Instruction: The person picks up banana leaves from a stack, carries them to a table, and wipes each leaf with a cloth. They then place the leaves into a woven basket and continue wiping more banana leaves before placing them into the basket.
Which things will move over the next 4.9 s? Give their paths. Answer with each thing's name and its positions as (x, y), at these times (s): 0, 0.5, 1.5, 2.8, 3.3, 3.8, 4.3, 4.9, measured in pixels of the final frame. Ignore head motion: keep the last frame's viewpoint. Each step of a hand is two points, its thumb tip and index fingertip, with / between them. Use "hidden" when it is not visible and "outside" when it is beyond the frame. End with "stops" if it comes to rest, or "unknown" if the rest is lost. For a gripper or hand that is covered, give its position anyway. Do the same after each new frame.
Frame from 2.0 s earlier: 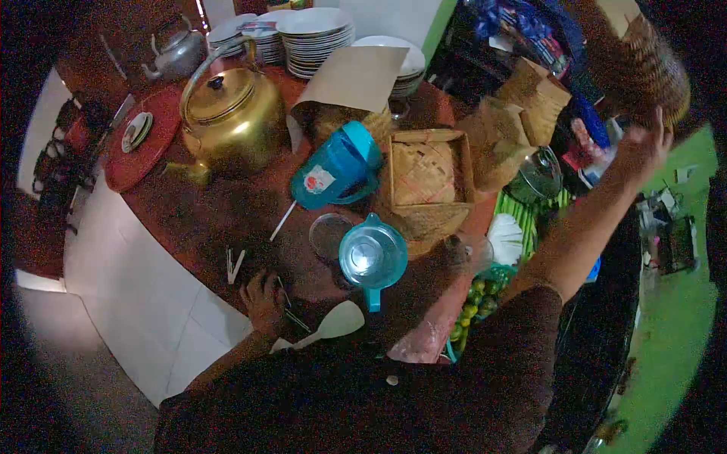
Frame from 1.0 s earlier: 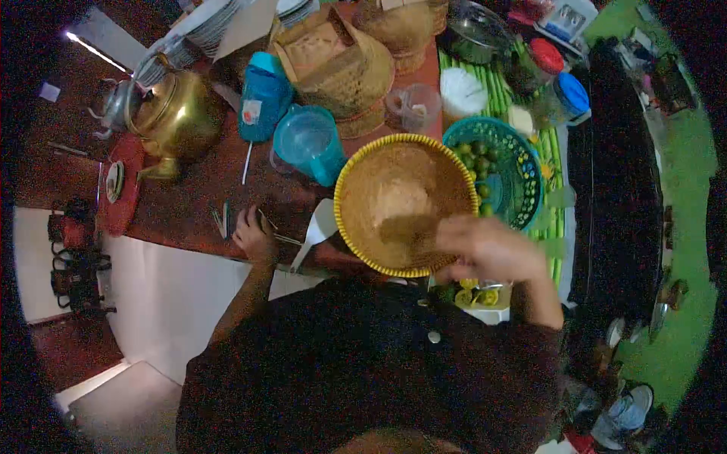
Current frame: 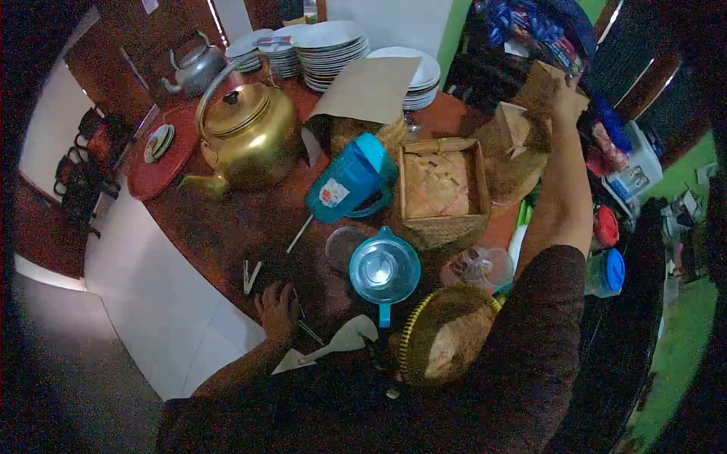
yellow-rimmed woven basket: (446, 335) (446, 335) (446, 335) outside hidden hidden hidden hidden
brown-rimmed woven basket: (548, 96) (605, 58) outside outside outside hidden hidden hidden
left hand: (295, 303)/(289, 286) (295, 302)/(288, 285) (330, 378)/(323, 356) outside unknown
right hand: (549, 85)/(558, 69) (632, 69)/(648, 78) outside outside outside unknown

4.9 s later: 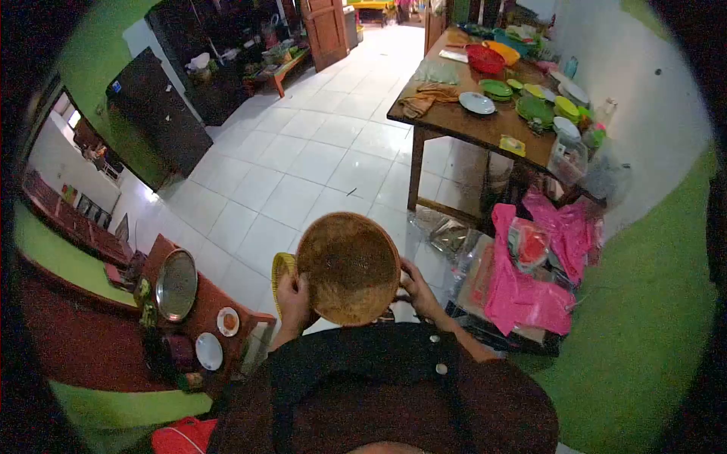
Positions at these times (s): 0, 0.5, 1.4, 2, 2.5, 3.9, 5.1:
yellow-rimmed woven basket: (284, 272) (232, 181) (347, 36) (403, 21) (454, 39) stops
brown-rimmed woven basket: (348, 269) (271, 197) (354, 62) (401, 42) (435, 51) stops
squarish banana leaf: (436, 72) (436, 72) (435, 65) (442, 57) (477, 49) (458, 40) (437, 30)
left hand: (302, 276)/(299, 281) (243, 183)/(241, 189) (345, 41)/(344, 44) (399, 21)/(398, 25) (449, 37)/(450, 38) (432, 35)/(434, 36) (443, 27)/(451, 29)
right hand: (399, 282)/(398, 260) (372, 129)/(377, 125) (420, 74)/(428, 70) (454, 54)/(457, 54) (475, 31)/(480, 34) (465, 21)/(470, 22) (425, 29)/(428, 25)

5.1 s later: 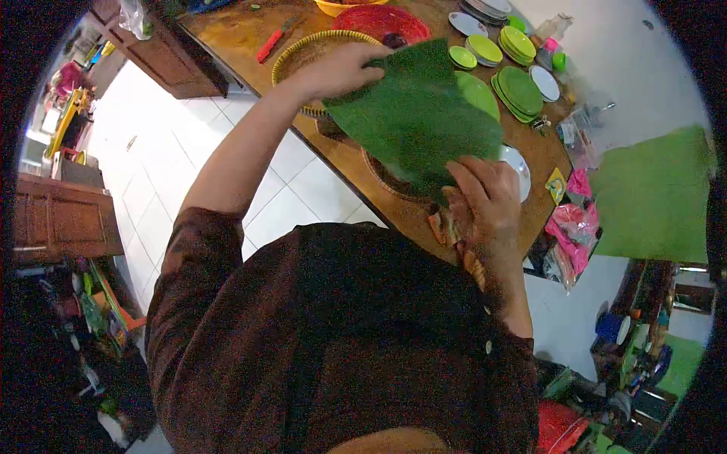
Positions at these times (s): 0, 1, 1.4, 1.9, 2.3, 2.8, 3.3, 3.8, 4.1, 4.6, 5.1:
squarish banana leaf: (416, 117) (415, 148) (404, 145) (439, 156) stops
left hand: (388, 76)/(399, 62) (397, 118)/(394, 118) (399, 96)/(397, 86) (472, 180)/(478, 174) (523, 346)/(532, 353) (540, 381)/(541, 383) (568, 395)/(568, 396) (574, 392)/(573, 391) (566, 382)/(566, 380) (557, 379)/(557, 374) (564, 387)/(565, 385)
right hand: (457, 186)/(458, 165) (411, 177)/(402, 154) (453, 163)/(452, 142) (461, 292)/(468, 284) (492, 376)/(494, 376) (512, 407)/(507, 406) (536, 413)/(537, 411) (562, 413)/(564, 412) (572, 400)/(575, 399) (565, 394)/(565, 393) (562, 395)/(560, 397)

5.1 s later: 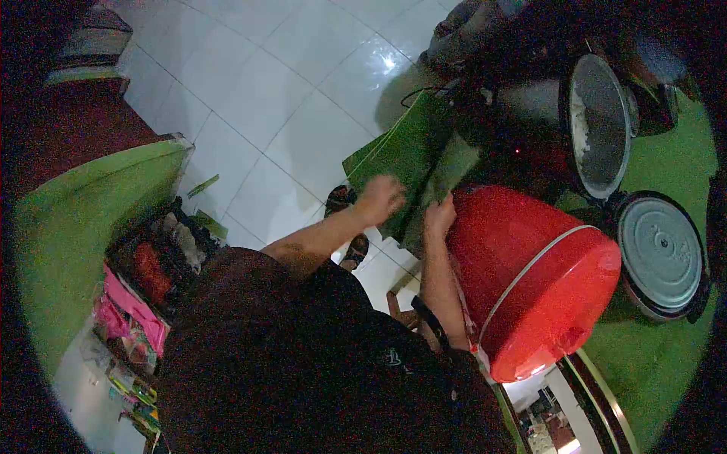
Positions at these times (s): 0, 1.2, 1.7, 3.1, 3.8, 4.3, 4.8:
long narrow banana leaf: (450, 173) (432, 241) (437, 230) (393, 210) (208, 313) (141, 397) (158, 402)
broad layered banana leaves: (403, 159) (403, 159) (416, 158) (279, 263) (230, 406) outside outside
left hand: (399, 199)/(400, 187) (417, 221)/(426, 215) (389, 178)/(386, 173) (271, 288)/(269, 272) (238, 410)/(230, 402) outside outside
right hand: (431, 199)/(446, 189) (428, 268)/(441, 253) (434, 254)/(451, 237) (410, 243)/(418, 222) (210, 358)/(198, 344) (168, 422)/(162, 425) (197, 430)/(192, 433)

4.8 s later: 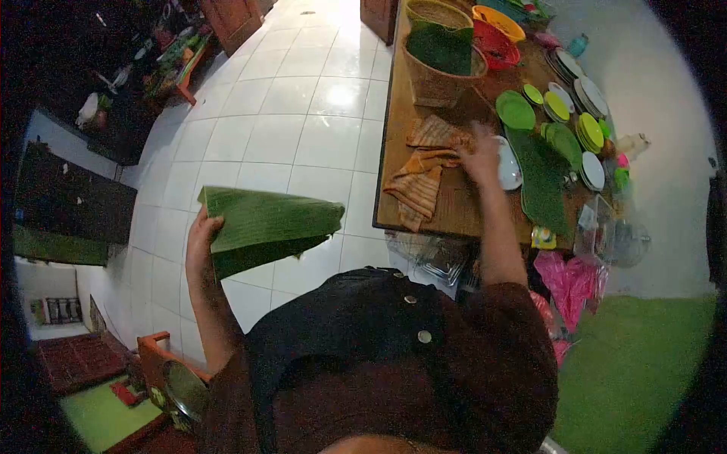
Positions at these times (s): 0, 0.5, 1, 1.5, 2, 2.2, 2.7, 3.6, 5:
broad layered banana leaves: (268, 227) (390, 37) (404, 135) (425, 153) (420, 148) (420, 125) stops
orange striped cloth: (425, 166) (467, 205) (515, 256) (409, 142) (488, 216) (460, 155) (443, 167) (486, 217) (468, 205)
left hand: (222, 219)/(225, 197) (357, 53)/(381, 36) (362, 140)/(385, 136) (389, 145)/(394, 147) (390, 145)/(401, 139) (392, 137)/(406, 126) (397, 139)/(413, 131) (399, 139)/(413, 130) (422, 133)/(437, 126)
right hand: (463, 148)/(478, 124) (452, 165)/(463, 153) (523, 256)/(534, 266) (388, 147)/(402, 131) (478, 203)/(498, 199) (443, 152)/(459, 140) (424, 153)/(428, 140) (470, 197)/(482, 188) (463, 189)/(474, 183)

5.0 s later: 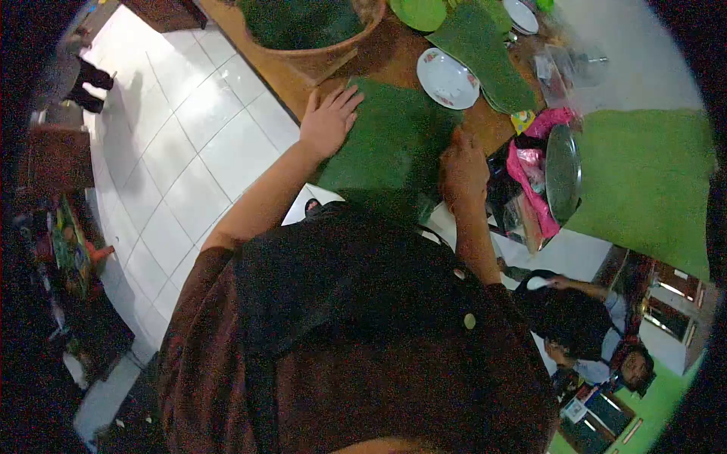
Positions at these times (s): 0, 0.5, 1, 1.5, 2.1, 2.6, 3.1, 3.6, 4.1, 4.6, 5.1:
broad layered banana leaves: (389, 145) (389, 145) (389, 145) (384, 150) (392, 148) (392, 148) (392, 148) (392, 148) (392, 148) (392, 148) (401, 159)
orange striped cloth: (457, 159) (415, 164) (379, 159) (402, 170) (405, 156) (412, 150) (402, 154) (415, 181) (407, 213) (425, 248) (378, 190)
left hand: (354, 115)/(362, 95) (359, 109)/(369, 91) (354, 110)/(368, 92) (350, 106)/(362, 91) (349, 142)/(367, 127) (354, 140)/(370, 124) (350, 145)/(369, 123) (350, 149)/(371, 124) (351, 149)/(374, 125) (349, 135)/(369, 117) (388, 136)/(406, 122)
right hand: (445, 151)/(449, 135) (392, 180)/(384, 161) (355, 179)/(347, 168) (384, 188)/(371, 174) (376, 166)/(369, 148) (385, 151)/(380, 133) (366, 149)/(363, 137) (382, 170)/(383, 157) (376, 209)/(375, 198) (423, 243)/(432, 231) (354, 181)/(359, 167)

